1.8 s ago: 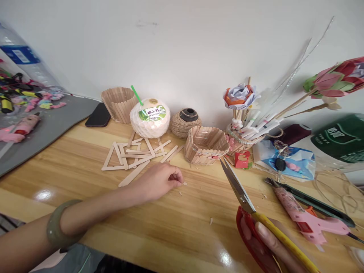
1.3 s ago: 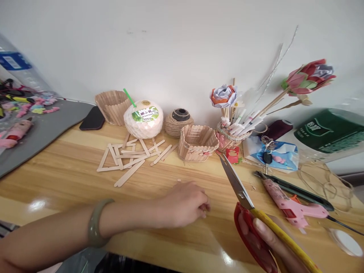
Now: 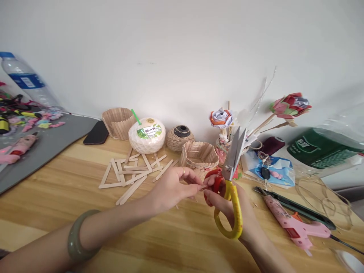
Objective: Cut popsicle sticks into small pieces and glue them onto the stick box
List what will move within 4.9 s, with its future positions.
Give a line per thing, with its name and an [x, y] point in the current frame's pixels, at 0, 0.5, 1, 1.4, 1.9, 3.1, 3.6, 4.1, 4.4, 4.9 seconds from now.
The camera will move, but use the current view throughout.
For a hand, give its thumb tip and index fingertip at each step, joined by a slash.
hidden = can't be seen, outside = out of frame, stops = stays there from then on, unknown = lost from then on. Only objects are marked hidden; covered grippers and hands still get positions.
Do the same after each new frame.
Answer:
red and yellow scissors: [228, 178] [224, 177] [229, 181] [233, 183] [222, 183] [209, 197] stops
small popsicle stick piece: [204, 187] [199, 188] [201, 187] [204, 188] [200, 179] [194, 174] stops
left hand: [202, 188]/[203, 187] [197, 190]/[199, 189] [200, 190]/[202, 184] [206, 189]/[204, 190] [200, 178]/[196, 178] [198, 174]/[193, 175] [199, 174]/[195, 179] [199, 171]/[197, 175] [197, 172]/[193, 175] [196, 174]/[192, 176]
right hand: [202, 189]/[207, 188] [200, 189]/[206, 191] [200, 190]/[207, 191] [202, 189]/[209, 189] [202, 194]/[209, 203] [197, 210]/[196, 202] [201, 209]/[197, 208] [201, 209]/[200, 209] [199, 207]/[197, 207] [199, 208]/[196, 206]

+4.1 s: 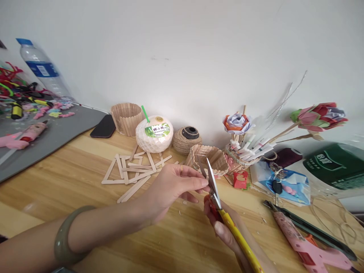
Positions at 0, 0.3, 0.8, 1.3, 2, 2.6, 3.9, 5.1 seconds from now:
red and yellow scissors: [219, 207] [218, 207] [216, 208] [218, 209] [220, 210] [217, 212] [217, 211] [211, 211]
small popsicle stick piece: [209, 183] [207, 183] [205, 184] [206, 185] [210, 188] [204, 190] [199, 186] [200, 185]
left hand: [211, 181]/[208, 184] [209, 181]/[204, 184] [207, 183]/[202, 185] [210, 185]/[204, 186] [212, 188]/[209, 187] [204, 191]/[199, 191] [201, 186]/[197, 187] [202, 186]/[196, 190]
right hand: [212, 225]/[206, 221] [209, 222]/[203, 218] [209, 223]/[203, 217] [213, 223]/[201, 214] [213, 231]/[214, 225] [213, 235]/[205, 223] [214, 230]/[216, 227] [210, 227]/[198, 221]

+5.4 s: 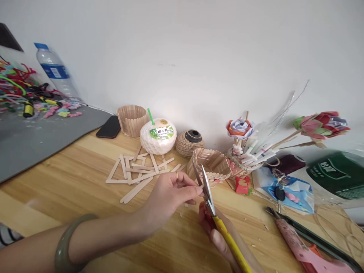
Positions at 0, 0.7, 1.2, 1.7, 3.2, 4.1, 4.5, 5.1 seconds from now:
red and yellow scissors: [213, 214] [214, 214] [216, 215] [214, 215] [235, 204] [236, 207] [237, 214] [232, 218]
small popsicle stick piece: [202, 189] [202, 189] [202, 187] [200, 182] [210, 214] [209, 219] [185, 211] [180, 223]
left hand: [204, 190]/[199, 193] [205, 190]/[199, 193] [203, 188]/[198, 190] [201, 182]/[196, 184] [211, 211]/[207, 213] [209, 216]/[205, 218] [187, 210]/[180, 209] [185, 223]/[181, 225]
right hand: [212, 228]/[200, 226] [209, 230]/[199, 225] [207, 233]/[199, 208] [205, 228]/[201, 222] [208, 216]/[215, 213] [213, 221]/[219, 218] [239, 225]/[240, 224] [245, 227]/[246, 215]

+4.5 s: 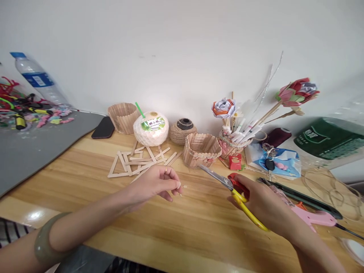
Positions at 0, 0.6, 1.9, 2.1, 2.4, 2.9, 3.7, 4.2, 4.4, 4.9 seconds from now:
small popsicle stick piece: [181, 187] [177, 197] [180, 194] stops
small popsicle stick piece: [178, 191] [178, 191] [178, 191] [187, 190] [188, 190] [182, 188] [182, 190] [182, 191] stops
left hand: [182, 186]/[177, 186] [182, 196]/[179, 199] [177, 193]/[177, 197] stops
right hand: [232, 194]/[233, 193] [238, 195]/[238, 185] [198, 194]/[195, 200] [194, 195]/[190, 199] [194, 196]/[190, 202] [187, 193]/[183, 198] stops

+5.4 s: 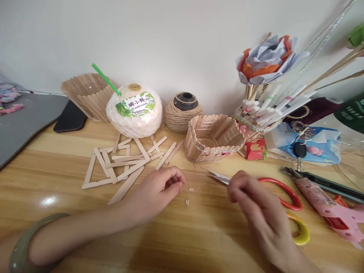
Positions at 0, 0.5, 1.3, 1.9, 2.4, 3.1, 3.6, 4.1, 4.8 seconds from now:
red and yellow scissors: [246, 190] [246, 190] [246, 190] [248, 188] [300, 197] hidden [301, 198] [314, 210] [312, 206]
small popsicle stick piece: [191, 190] [191, 190] [181, 182] [173, 176] [178, 188] [186, 149] [217, 156] [240, 193] [239, 202]
left hand: [179, 184]/[183, 188] [148, 168]/[145, 187] [189, 193]/[191, 194] [167, 177]/[171, 182] [163, 211]/[165, 216] [188, 150]/[185, 146] [226, 157]/[217, 155] [247, 196]/[234, 192] [249, 205]/[240, 206]
right hand: [232, 188]/[230, 203] [290, 162]/[281, 158] [284, 224]/[276, 203] [284, 212]/[273, 189] [301, 222]/[299, 203] unknown

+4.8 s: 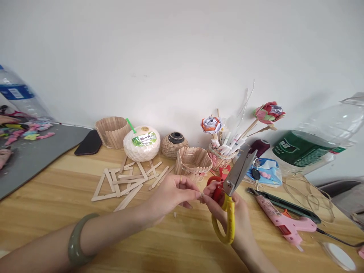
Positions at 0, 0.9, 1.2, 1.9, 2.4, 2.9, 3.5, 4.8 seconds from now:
red and yellow scissors: [229, 190] [230, 184] [231, 181] [236, 179] [232, 178] [231, 178] [229, 178] [221, 180]
small popsicle stick piece: [202, 196] [182, 159] [180, 158] hidden hidden hidden hidden hidden
popsicle stick triangle frame: [131, 171] [131, 171] [131, 171] [131, 171] [131, 171] [131, 171] [132, 168] [94, 161]
left hand: [204, 194]/[201, 196] [183, 160]/[181, 158] [181, 158]/[178, 156] [180, 178]/[193, 165] [173, 179]/[177, 181] [177, 181]/[184, 189] [127, 164]/[125, 169] [112, 157]/[113, 155]
right hand: [199, 194]/[207, 195] [208, 189]/[214, 192] [210, 188]/[214, 190] [212, 185]/[216, 187] [210, 184]/[217, 193] [210, 184]/[215, 188] [207, 184]/[213, 189] [200, 191]/[209, 190]

